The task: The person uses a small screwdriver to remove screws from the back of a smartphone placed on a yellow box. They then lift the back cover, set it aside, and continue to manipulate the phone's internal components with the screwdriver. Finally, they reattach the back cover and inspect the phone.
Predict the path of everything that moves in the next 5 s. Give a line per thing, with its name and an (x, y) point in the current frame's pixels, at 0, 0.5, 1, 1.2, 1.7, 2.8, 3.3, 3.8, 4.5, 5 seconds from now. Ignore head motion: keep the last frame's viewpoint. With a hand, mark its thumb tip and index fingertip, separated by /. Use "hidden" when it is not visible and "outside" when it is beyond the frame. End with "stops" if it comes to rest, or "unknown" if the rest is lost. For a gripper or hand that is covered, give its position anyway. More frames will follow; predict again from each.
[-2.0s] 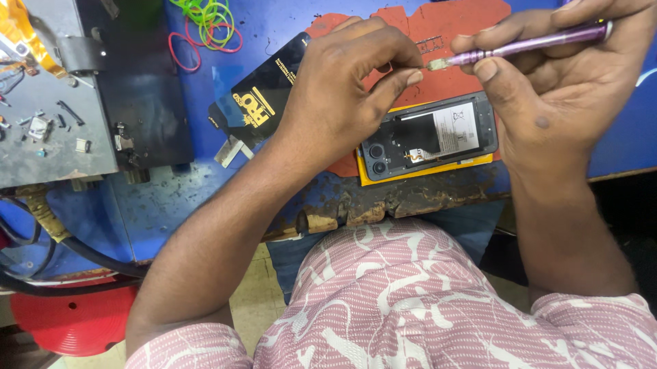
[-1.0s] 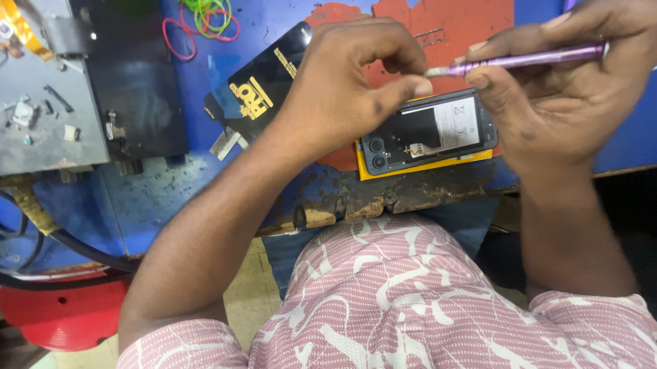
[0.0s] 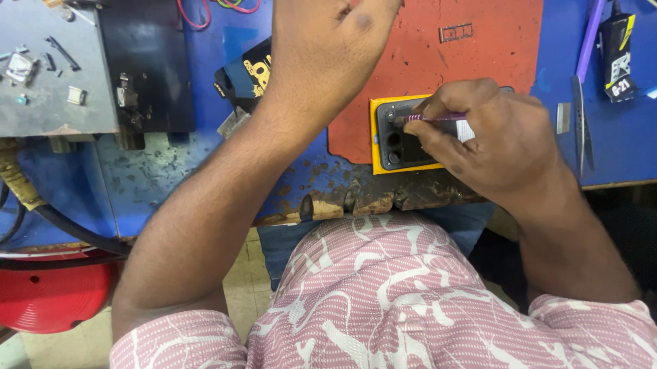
purple precision screwdriver: (436, 118) (567, 73) (586, 78) (594, 81) (585, 75) (457, 111) (457, 115) (493, 112) hidden hidden
left hand: outside/(366, 16) (436, 72)/(460, 52) (468, 91)/(462, 73) (466, 86)/(464, 70) (468, 87)/(465, 69) (394, 25)/outside (400, 17)/(418, 0) (421, 16)/outside (413, 14)/outside (421, 11)/outside
right hand: (410, 129)/(442, 99) (527, 74)/(568, 55) (537, 82)/(621, 67) (540, 78)/(618, 77) (517, 87)/(592, 71) (429, 127)/(462, 89) (421, 124)/(440, 102) (435, 129)/(441, 103) (427, 123)/(435, 93) (436, 139)/(428, 101)

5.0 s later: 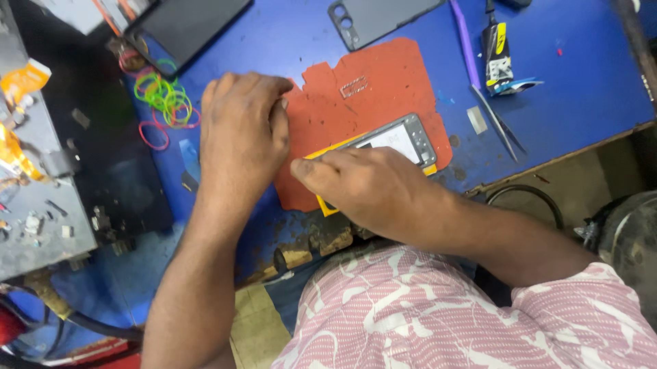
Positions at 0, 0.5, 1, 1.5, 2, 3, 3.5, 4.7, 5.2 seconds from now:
purple precision screwdriver: hidden (595, 63) (509, 104) (477, 68) stops
black smartphone: (382, 147) (382, 147) (356, 168) (343, 183) (334, 192) (218, 166) (228, 168) (113, 172) (112, 163)
small SIM card tray: (353, 88) (353, 88) (353, 88) (329, 97) (340, 109) hidden hidden hidden hidden
flat yellow box: (334, 208) (334, 208) (334, 208) (356, 204) (313, 220) (62, 331) stops
left hand: (280, 101)/(286, 88) (272, 85)/(272, 75) (355, 214)/(342, 159) (339, 226)/(330, 173) (322, 231)/(316, 191) (224, 202)/(219, 160) (237, 204)/(223, 164) (117, 216)/(120, 185) (130, 219)/(113, 183)
right hand: (325, 187)/(300, 164) (572, 85)/(578, 74) (497, 102)/(492, 91) (338, 102)/(321, 93) (344, 115)/(328, 104) (286, 202)/(284, 204) (279, 217)/(265, 216) (154, 216)/(152, 194) (103, 224)/(76, 181)

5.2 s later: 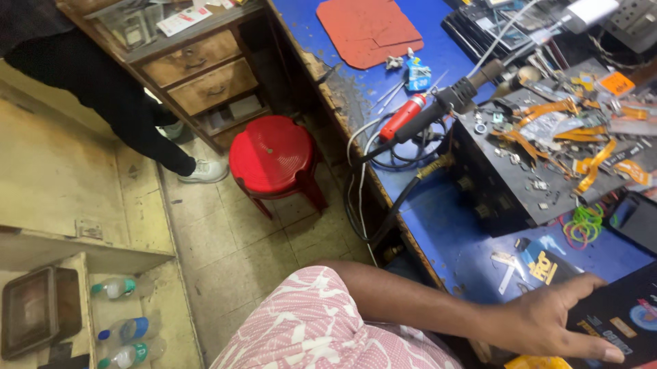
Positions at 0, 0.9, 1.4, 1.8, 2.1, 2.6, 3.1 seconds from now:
black smartphone: (626, 318) outside outside outside outside outside outside
left hand: (605, 359)/(603, 313) outside outside outside outside outside outside
right hand: (554, 292)/(589, 272) outside outside outside outside outside outside

